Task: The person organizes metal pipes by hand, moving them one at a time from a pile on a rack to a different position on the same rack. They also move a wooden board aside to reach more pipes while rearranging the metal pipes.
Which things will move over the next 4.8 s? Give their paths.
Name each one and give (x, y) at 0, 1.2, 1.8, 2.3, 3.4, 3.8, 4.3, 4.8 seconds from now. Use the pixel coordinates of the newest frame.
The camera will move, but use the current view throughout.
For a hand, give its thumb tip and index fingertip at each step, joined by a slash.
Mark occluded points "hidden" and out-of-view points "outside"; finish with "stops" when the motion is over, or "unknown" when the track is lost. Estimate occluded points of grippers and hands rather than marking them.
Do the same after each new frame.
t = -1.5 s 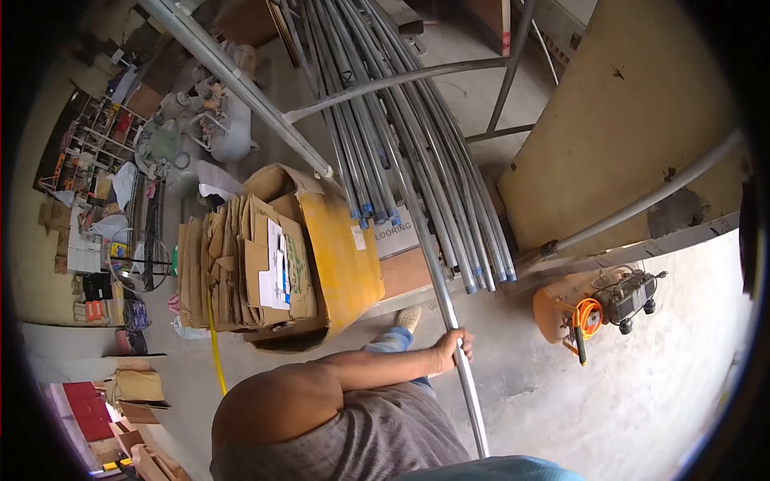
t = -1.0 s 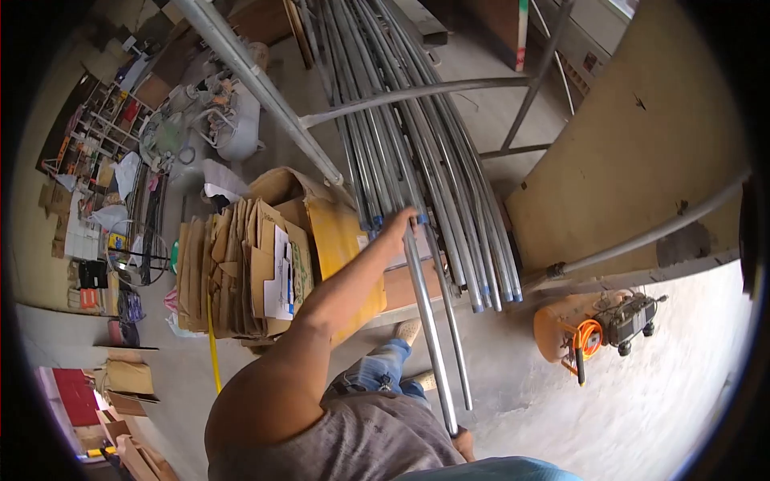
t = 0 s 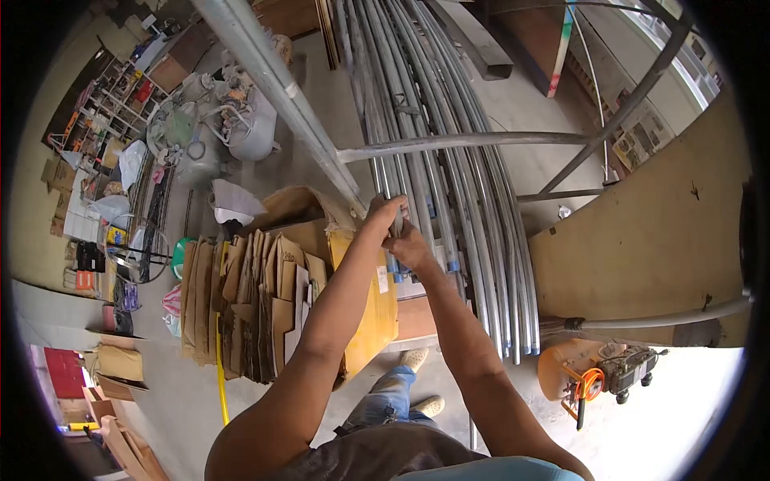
galvanized metal pipe: hidden (481, 280) (457, 256) (469, 274) (390, 204) hidden hidden hidden
galvanized metal pipe: hidden hidden hidden hidden hidden (467, 254) (469, 247) (475, 289)
left hand: (404, 196)/(402, 202) (424, 367)/(419, 365) (447, 278)/(459, 287) (492, 326)/(484, 336) (372, 311)/(372, 302) (376, 352)/(374, 347) (421, 332)/(418, 323) (489, 303)/(485, 317)
right hand: (381, 243)/(392, 230) (481, 384)/(494, 378) (462, 399)/(470, 396) outside (392, 271)/(405, 262) (473, 311)/(489, 299) (475, 332)/(482, 328) outside

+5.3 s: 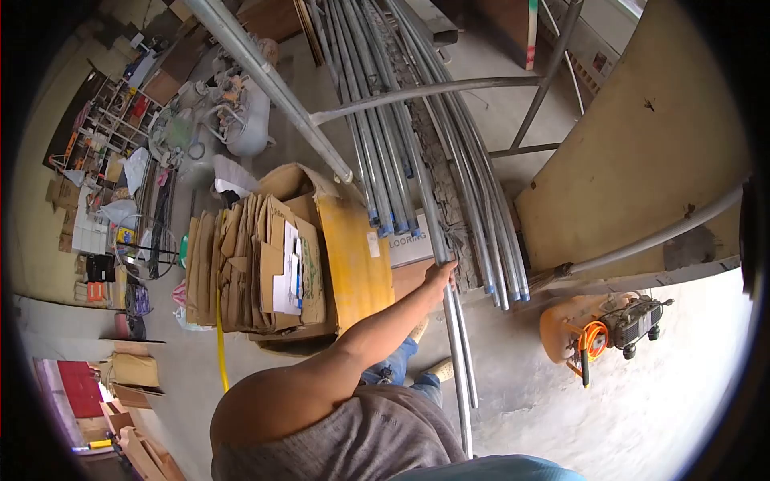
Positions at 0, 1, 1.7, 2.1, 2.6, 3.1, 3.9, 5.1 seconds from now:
galvanized metal pipe: (433, 228) (395, 185) (378, 174) (394, 215) (394, 215) (387, 165) (379, 154) (350, 128)
long thin metal pipe: (458, 307) (458, 307) (458, 307) (438, 234) (439, 238) stops
left hand: (457, 260)/(452, 266) (409, 200)/(412, 204) (367, 294)/(366, 290) (397, 276)/(400, 278) (379, 286)/(386, 290) (387, 290)/(390, 290) (382, 291)/(386, 297) (357, 293)/(364, 294)
right hand: (459, 457)/(472, 456) (418, 308)/(429, 309) (409, 247)/(420, 252) (429, 243)/(417, 257) (420, 247)/(409, 253) (416, 274)/(423, 267) (408, 259)/(420, 256) (366, 197)/(379, 196)

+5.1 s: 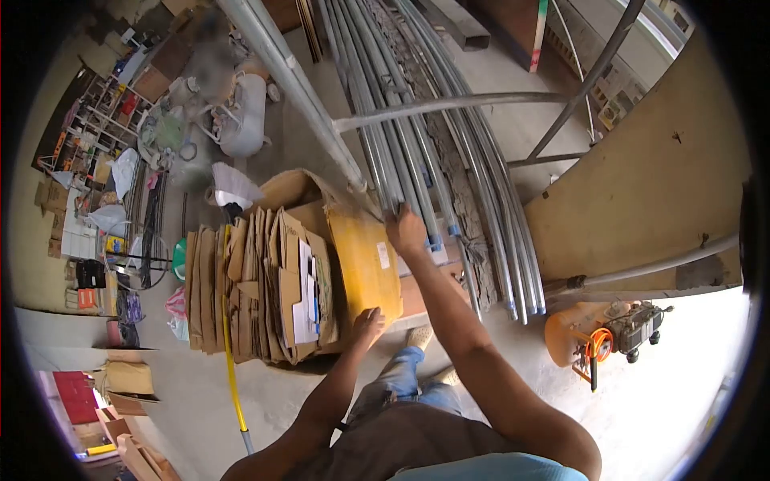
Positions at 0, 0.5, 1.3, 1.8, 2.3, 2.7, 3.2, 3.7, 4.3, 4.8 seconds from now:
long thin metal pipe: (462, 250) (460, 245) (461, 259) (457, 226) (494, 214) (485, 240) (462, 232) (473, 251) (488, 222) (490, 233)
weathered wooden board: (452, 174) (452, 174) (452, 174) (452, 174) (452, 174) (452, 174) (452, 174) (452, 174) (469, 196) (469, 216)
left hand: (373, 310)/(380, 310) (374, 256)/(375, 258) (404, 206)/(388, 201) (437, 205)/(426, 183) (455, 217)/(454, 207) (466, 198)/(465, 200) (491, 268)/(486, 279) (498, 276)/(493, 286) (486, 229)/(479, 233) (492, 280)/(491, 285)
right hand: (389, 213)/(402, 211) (453, 266)/(458, 263) (468, 330)/(476, 334) (480, 325)/(488, 333) (534, 346)/(545, 347) (520, 381)/(532, 387) (499, 442)/(508, 441) (502, 441)/(509, 445) (506, 299)/(515, 306) (506, 297)/(517, 298)

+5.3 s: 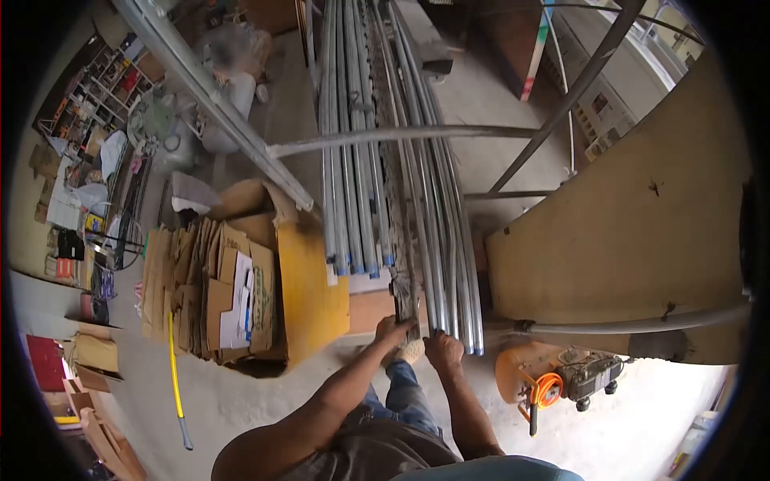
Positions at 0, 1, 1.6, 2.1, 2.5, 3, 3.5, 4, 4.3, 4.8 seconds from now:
weathered wooden board: (395, 204) (399, 197) (401, 196) (399, 184) (394, 159) (406, 226) stops
left hand: (415, 320)/(405, 325) (415, 317)/(420, 323) (425, 312)/(414, 316) (420, 302)/(408, 307) (420, 262)/(402, 242) (363, 313)/(355, 306) (367, 323)/(361, 318) (335, 330)/(331, 325) (345, 326)/(341, 321) (349, 332)/(347, 327)
right hand: (424, 338)/(438, 339) (423, 334)/(424, 339) (426, 320)/(417, 334) (420, 305)/(420, 318) (418, 268)/(432, 261) (404, 307)/(415, 305) (417, 298)/(411, 303) (408, 263)/(407, 270) (406, 287)/(415, 286) (452, 342)/(459, 345)

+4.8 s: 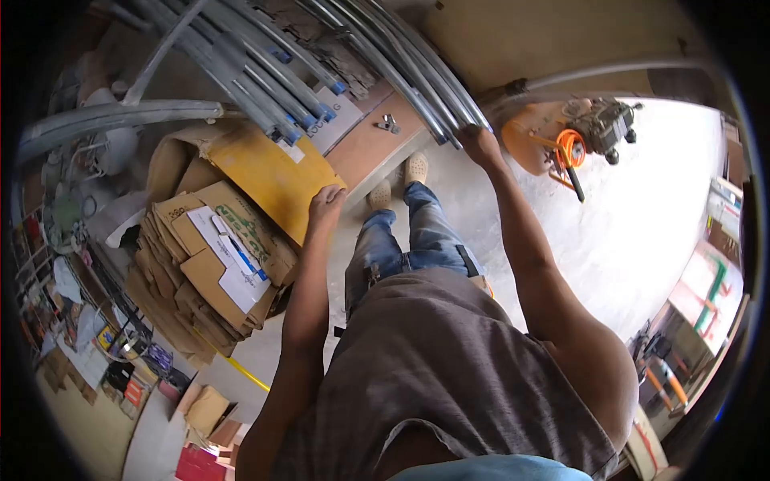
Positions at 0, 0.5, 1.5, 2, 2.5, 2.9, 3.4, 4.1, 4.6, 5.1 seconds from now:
galvanized metal pipe: hidden (394, 60) (364, 96) (351, 114) (255, 54) (250, 63) (255, 61) (227, 27) hidden hidden
left hand: (345, 190)/(340, 187) (367, 193)/(361, 191) unknown
right hand: (455, 134)/(462, 134) (425, 133)/(436, 121) unknown

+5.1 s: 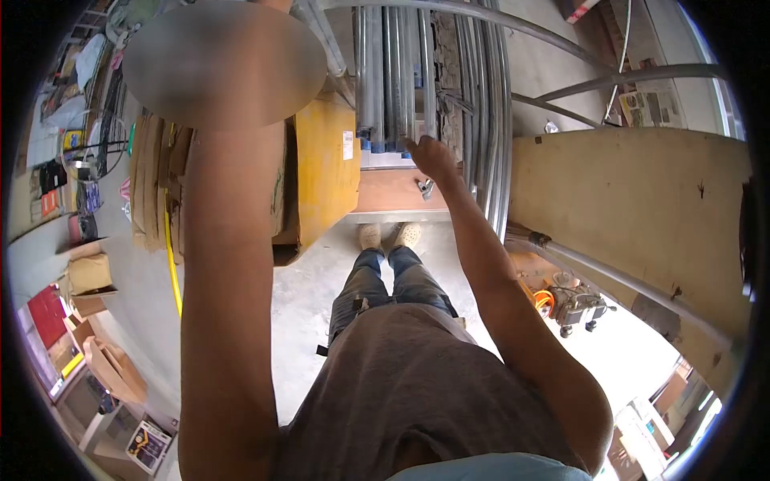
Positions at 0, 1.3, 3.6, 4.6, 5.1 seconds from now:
galvanized metal pipe: hidden (500, 129) (429, 200) (399, 32) hidden
left hand: outside outside (448, 257)/(441, 260) (355, 176)/(355, 174) (323, 216)/(316, 206)
right hand: (406, 141)/(422, 148) (485, 239)/(491, 238) (405, 415)/(410, 417) (379, 121)/(379, 131) (420, 130)/(432, 126)

